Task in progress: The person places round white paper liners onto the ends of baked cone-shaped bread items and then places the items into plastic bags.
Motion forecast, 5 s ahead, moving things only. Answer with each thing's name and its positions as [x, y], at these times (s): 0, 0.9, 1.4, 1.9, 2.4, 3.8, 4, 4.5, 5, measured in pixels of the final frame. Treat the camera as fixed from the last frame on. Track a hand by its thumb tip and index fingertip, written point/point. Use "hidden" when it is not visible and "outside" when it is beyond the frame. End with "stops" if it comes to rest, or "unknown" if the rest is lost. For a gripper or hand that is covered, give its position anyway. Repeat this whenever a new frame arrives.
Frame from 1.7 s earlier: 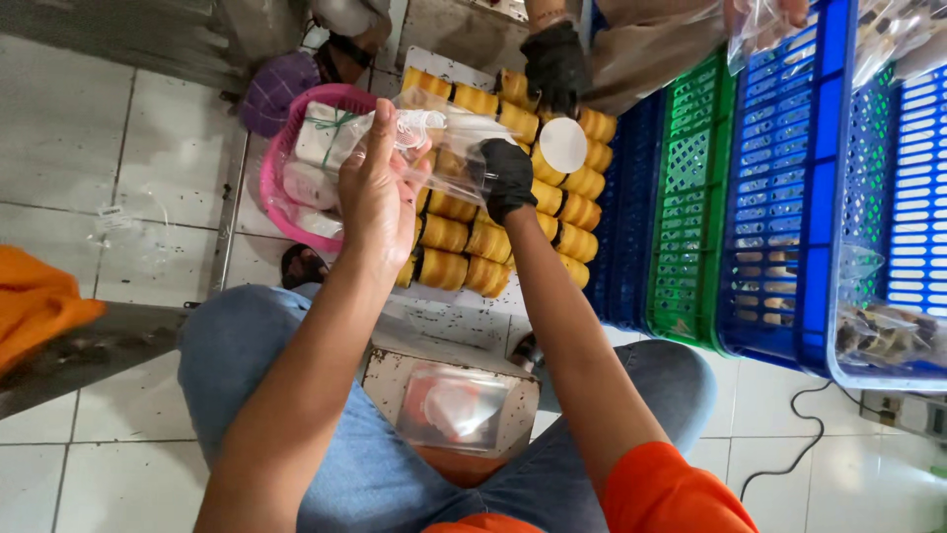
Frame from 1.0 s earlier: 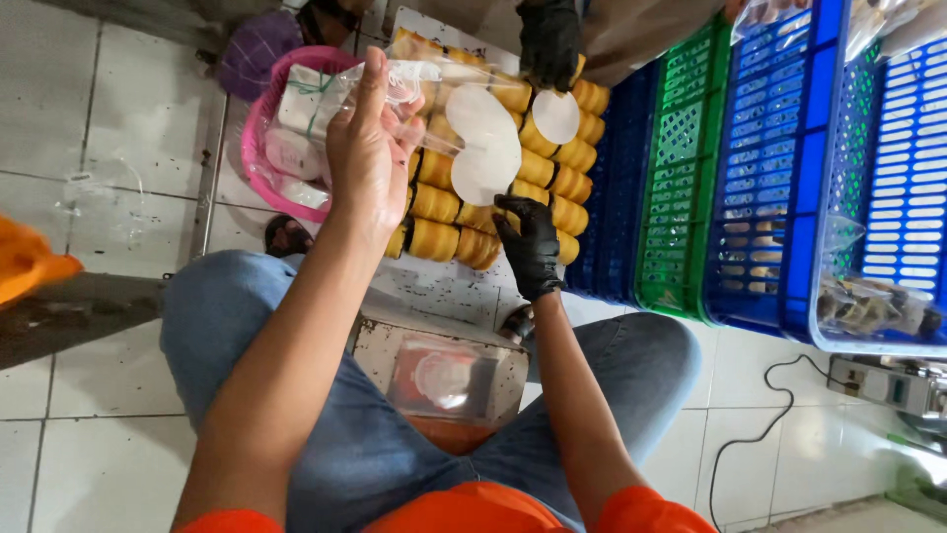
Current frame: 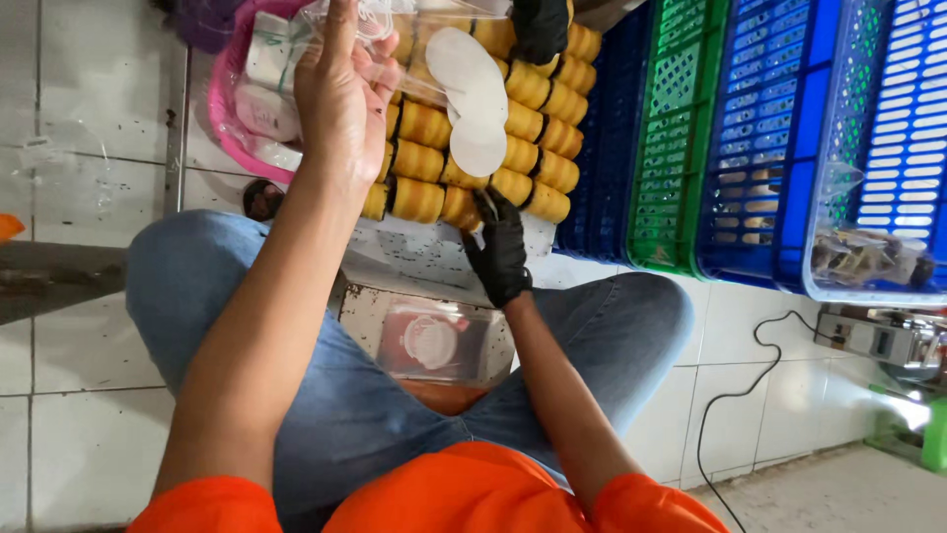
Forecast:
clear plastic bag with white logo: [397, 44] [404, 48] [408, 53] [432, 81] [508, 150] [493, 121] [496, 125] [490, 133] [495, 143]
golden bread roll with chocolate ends: [462, 209] [488, 139] [478, 139] [488, 138] [545, 148] [567, 159] [610, 161] [602, 160] [595, 163]
round white paper liner: [478, 150] [478, 150] [461, 147] [470, 152] hidden [560, 141] [619, 137] [612, 139] [609, 142]
left hand: outside/[353, 58] outside/[376, 16] [358, 3]/[379, 25] [407, 22]/[413, 51] [467, 101]/[499, 116] [453, 84]/[463, 94] [460, 89]/[460, 100] [463, 97]/[460, 104] [477, 103]/[477, 114]
right hand: [465, 227]/[476, 189] [479, 148]/[501, 122] [463, 152]/[510, 125] [474, 151]/[503, 112] [513, 154]/[565, 124] [553, 183]/[558, 158] [589, 191]/[610, 153] [578, 193]/[601, 137] [581, 195]/[600, 156]

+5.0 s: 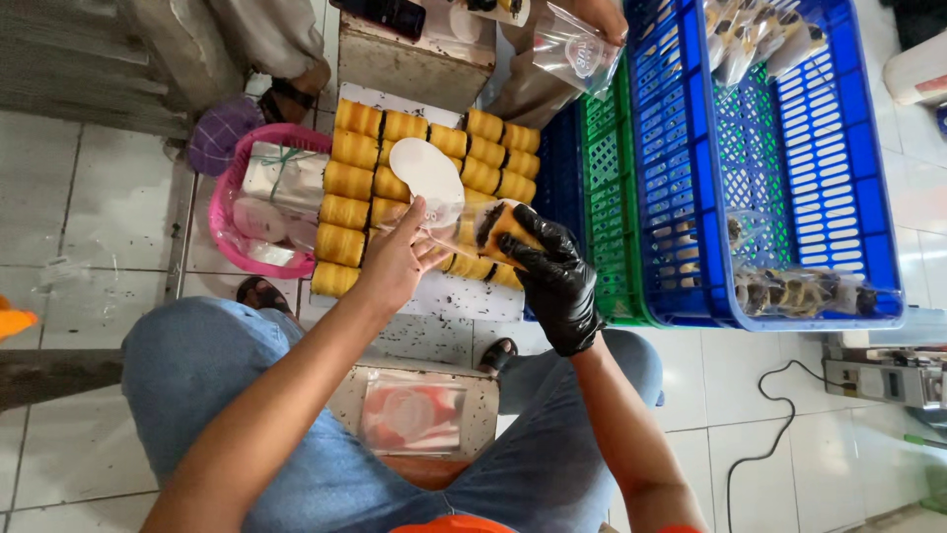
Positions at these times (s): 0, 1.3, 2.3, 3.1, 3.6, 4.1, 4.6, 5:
clear plastic bag with white logo: [441, 228] [450, 233] [449, 238] [453, 236] [451, 240] [453, 243] stops
golden bread roll with chocolate ends: [506, 234] [504, 237] [514, 232] [519, 237] [519, 243] [514, 254] [516, 245] [503, 247]
round white paper liner: [500, 216] [508, 217] [515, 213] [517, 218] [513, 224] [515, 233] [528, 225] [515, 227]
left hand: [419, 198]/[426, 207] [409, 190]/[423, 218] [422, 195]/[438, 221] [422, 200]/[433, 224] [421, 194]/[432, 223] [423, 197]/[435, 227] [430, 201]/[439, 232] [428, 203]/[435, 244]
right hand: [509, 262]/[516, 229] [515, 258]/[500, 250] [528, 252]/[526, 226] [511, 262]/[520, 228] [514, 263]/[515, 230] [516, 271]/[511, 244] [518, 270]/[505, 257] [512, 267]/[499, 261]

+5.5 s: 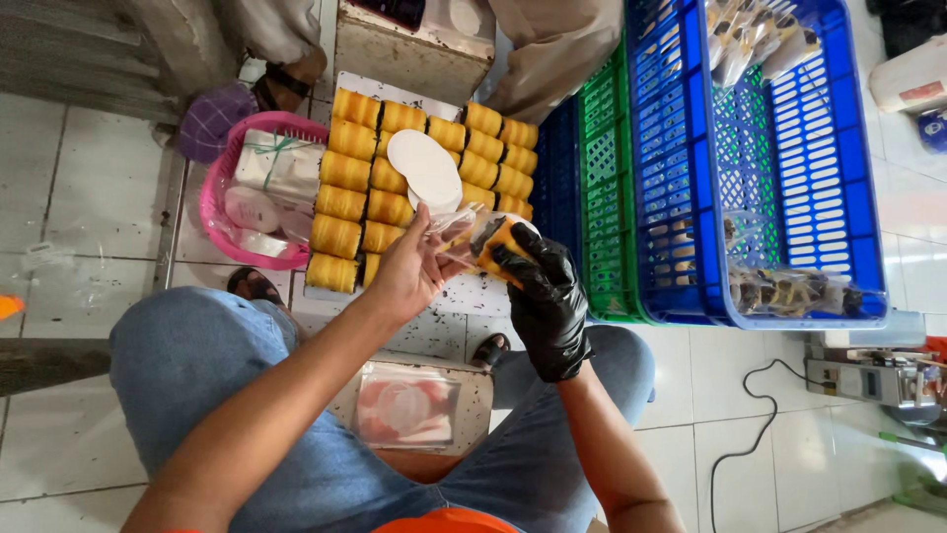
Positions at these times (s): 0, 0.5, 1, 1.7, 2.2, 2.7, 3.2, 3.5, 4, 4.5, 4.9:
clear plastic bag with white logo: [460, 237] [457, 235] [458, 232] [431, 221] [421, 221] [421, 222] [431, 229] [438, 241] [479, 245] [846, 221] [762, 238]
golden bread roll with chocolate ends: [499, 243] [495, 246] [490, 240] [479, 259] [464, 255] [454, 256] [455, 259] [451, 259] [475, 254] [841, 228] [759, 242]
round white paper liner: [515, 225] [517, 228] [515, 224] [484, 230] hidden hidden hidden hidden hidden hidden hidden
left hand: [420, 201]/[441, 226] [412, 198]/[447, 218] [409, 194]/[445, 212] [467, 219]/[461, 217] [464, 224]/[462, 227] [466, 235]/[458, 245] [464, 240]/[471, 254] [445, 219]/[457, 238] [449, 240]/[463, 259] [425, 224]/[440, 229] [422, 222]/[437, 228]
right hand: [518, 269]/[500, 250] [518, 283]/[506, 226] [519, 265]/[495, 255] [483, 260]/[488, 246] [475, 272]/[478, 251] [467, 278]/[471, 262] [466, 270]/[472, 256] [465, 273]/[467, 262] [481, 271]/[493, 267] [805, 238]/[819, 234] [756, 226]/[766, 221]

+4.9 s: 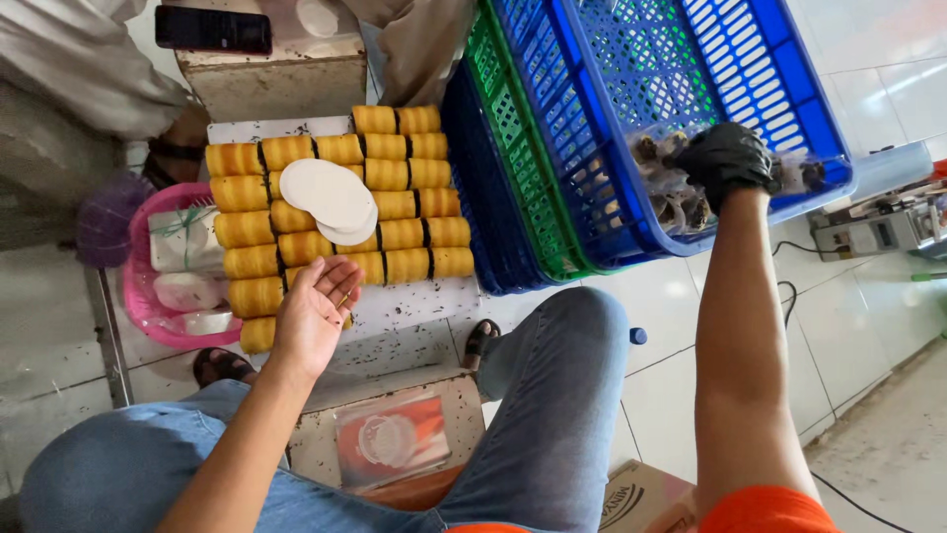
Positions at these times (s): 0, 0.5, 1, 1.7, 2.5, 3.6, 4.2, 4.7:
clear plastic bag with white logo: [392, 440] [392, 440] [392, 440] [392, 440] [393, 447] [341, 262] [157, 223] [160, 222]
left hand: [319, 260]/[340, 258] [315, 258]/[335, 256] [326, 263]/[341, 262] [293, 219]/[322, 209] [370, 409]/[376, 415] [354, 266]/[359, 284] [151, 214]/[156, 208] [136, 218]/[154, 213]
right hand: [671, 136]/[679, 127] [658, 145]/[662, 135] [687, 158]/[700, 159] [387, 320]/[351, 285] [433, 288]/[421, 252] [386, 261]/[385, 257] [358, 258]/[351, 237] [330, 229]/[323, 217]

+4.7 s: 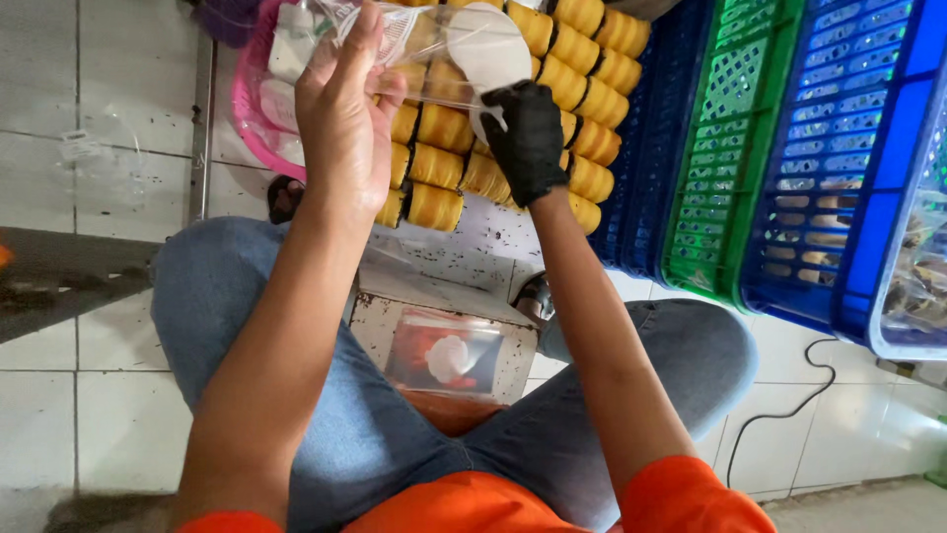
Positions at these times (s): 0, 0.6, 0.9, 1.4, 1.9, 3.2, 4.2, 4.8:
stack of round white paper liners: [488, 47] [468, 42] [477, 44] [491, 47] stops
clear plastic bag with white logo: [400, 44] [356, 49] [345, 52] [341, 61] [364, 62] outside outside [329, 13]
golden bread roll with chocolate ends: [434, 207] [434, 207] [434, 207] [434, 207] [434, 207] [427, 195] [594, 150] [578, 155]
round white paper liner: hidden hidden hidden [499, 80] [527, 111] [573, 160] [573, 160] [566, 156]
left hand: [368, 22]/[371, 20] [342, 25]/[349, 4] [331, 30]/[335, 22] [330, 29]/[322, 24] [344, 26]/[334, 25] outside outside outside
right hand: [487, 114]/[485, 97] [478, 59]/[494, 37] [463, 55]/[468, 32] [534, 67]/[528, 51] [524, 160]/[529, 152] [430, 215]/[421, 166] [585, 173]/[610, 135] [557, 156]/[636, 114]

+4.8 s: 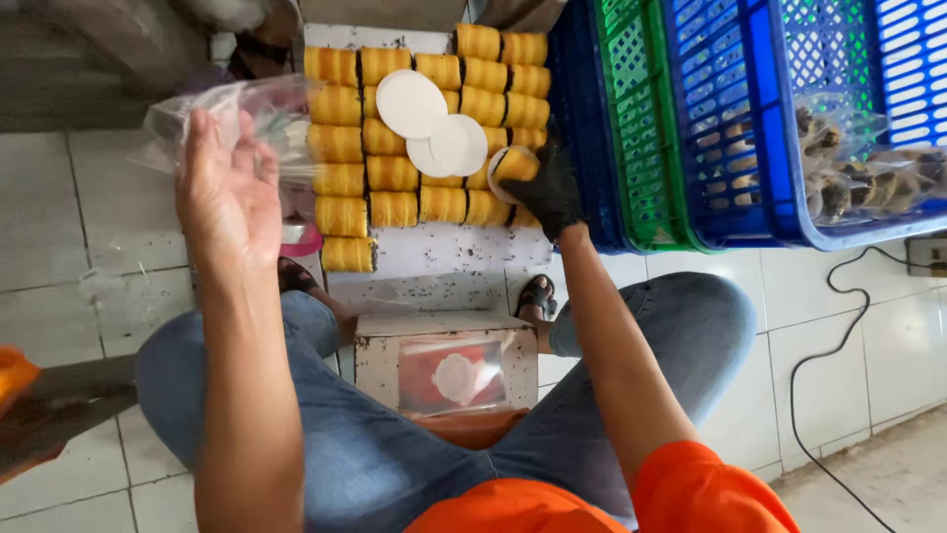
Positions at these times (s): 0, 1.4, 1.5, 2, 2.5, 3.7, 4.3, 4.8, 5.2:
clear plastic bag with white logo: [229, 130] [438, 179] [445, 184] [447, 187] [427, 177] [423, 183] [425, 185] stops
golden bread roll with chocolate ends: [515, 170] [478, 181] [479, 185] [479, 178] [452, 181] [506, 184] [509, 180] [504, 192] [498, 193]
round white paper liner: [503, 175] hidden hidden hidden hidden [481, 176] [480, 177] [473, 180] [467, 185]
left hand: [198, 119]/[204, 105] [416, 163]/[427, 151] [428, 172]/[435, 162] [430, 177]/[434, 174] [413, 162]/[415, 162] [415, 158]/[418, 168] [419, 157]/[421, 168] [412, 156]/[420, 164] [420, 157]/[430, 167]
right hand: [496, 177]/[554, 120] [454, 197]/[481, 141] [461, 185]/[478, 137] [474, 206]/[464, 162] [460, 240]/[430, 201] [498, 207]/[512, 164] [502, 203]/[499, 190] [499, 202]/[505, 179] [497, 207]/[498, 185]

